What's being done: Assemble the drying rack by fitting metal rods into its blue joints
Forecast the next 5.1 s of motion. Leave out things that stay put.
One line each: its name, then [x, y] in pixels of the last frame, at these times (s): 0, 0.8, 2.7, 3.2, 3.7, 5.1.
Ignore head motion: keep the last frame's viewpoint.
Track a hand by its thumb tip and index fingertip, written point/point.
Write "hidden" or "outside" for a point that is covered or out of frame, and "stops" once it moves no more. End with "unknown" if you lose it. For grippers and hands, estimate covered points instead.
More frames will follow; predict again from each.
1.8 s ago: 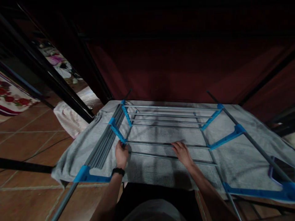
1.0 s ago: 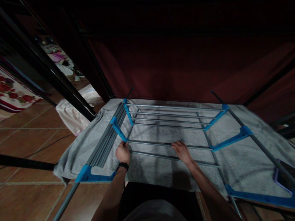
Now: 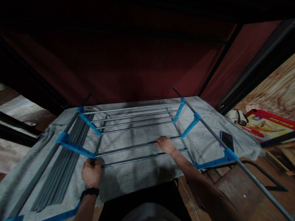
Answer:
right hand: [155, 143]/[158, 144] [153, 146]/[155, 146] [184, 130]/[184, 129] [182, 127]/[182, 126] [182, 127]/[183, 127] [164, 155]/[163, 152]

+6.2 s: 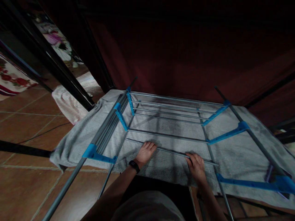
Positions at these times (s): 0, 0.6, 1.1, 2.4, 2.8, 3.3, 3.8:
gray metal rod: [171, 152] [170, 151] [169, 150] [168, 149] [159, 145] [160, 141] [161, 139]
left hand: [154, 150]/[157, 148] [153, 150]/[156, 149] [153, 149]/[158, 148] [152, 149]/[159, 147] [154, 147]/[157, 144] [156, 143]/[157, 139] [158, 141]/[158, 137]
right hand: [187, 159]/[186, 155] [187, 159]/[186, 156] [187, 158]/[185, 156] [188, 158]/[185, 154] [199, 157]/[203, 151] [205, 152]/[208, 147] [213, 148]/[217, 143]

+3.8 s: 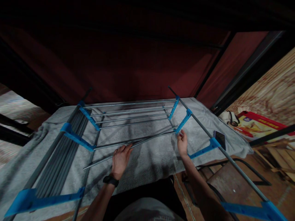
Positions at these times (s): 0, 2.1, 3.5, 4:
gray metal rod: [134, 146] [135, 144] [133, 141] [133, 140]
left hand: [131, 149]/[132, 145] [134, 147]/[134, 143] [134, 144]/[133, 143] [134, 142]/[133, 140]

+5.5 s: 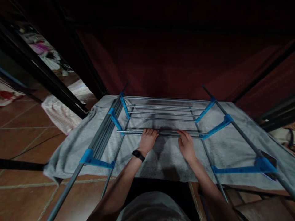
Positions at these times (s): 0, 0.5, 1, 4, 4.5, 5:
left hand: [159, 134]/[157, 134] [154, 135]/[157, 131] [130, 136]/[128, 136] [112, 122]/[121, 126] stops
right hand: [181, 139]/[176, 132] [167, 135]/[163, 133] [166, 135]/[163, 133] [123, 132]/[122, 132] stops

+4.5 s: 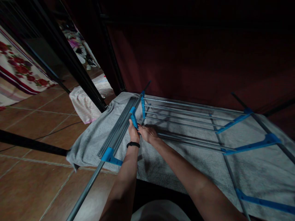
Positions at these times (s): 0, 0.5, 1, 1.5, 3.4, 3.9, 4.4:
left hand: [129, 119]/[137, 126] [130, 120]/[137, 125] [131, 119]/[136, 125] [131, 120]/[137, 125] [133, 120]/[138, 126] [136, 122]/[139, 124] [136, 122]/[139, 124]
right hand: [138, 131]/[136, 129] [137, 131]/[137, 131] [137, 132]/[137, 131] [137, 130]/[138, 130] [154, 133]/[157, 135] [171, 137]/[174, 136] [172, 137]/[175, 136]

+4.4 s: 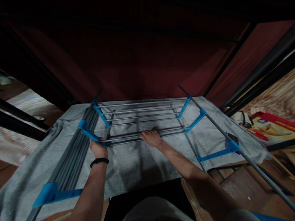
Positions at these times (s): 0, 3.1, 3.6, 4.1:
left hand: [95, 138]/[100, 139] [99, 99]/[102, 102] unknown
right hand: [140, 138]/[144, 136] [119, 108]/[123, 107] [119, 107]/[124, 108] [122, 107]/[124, 104]

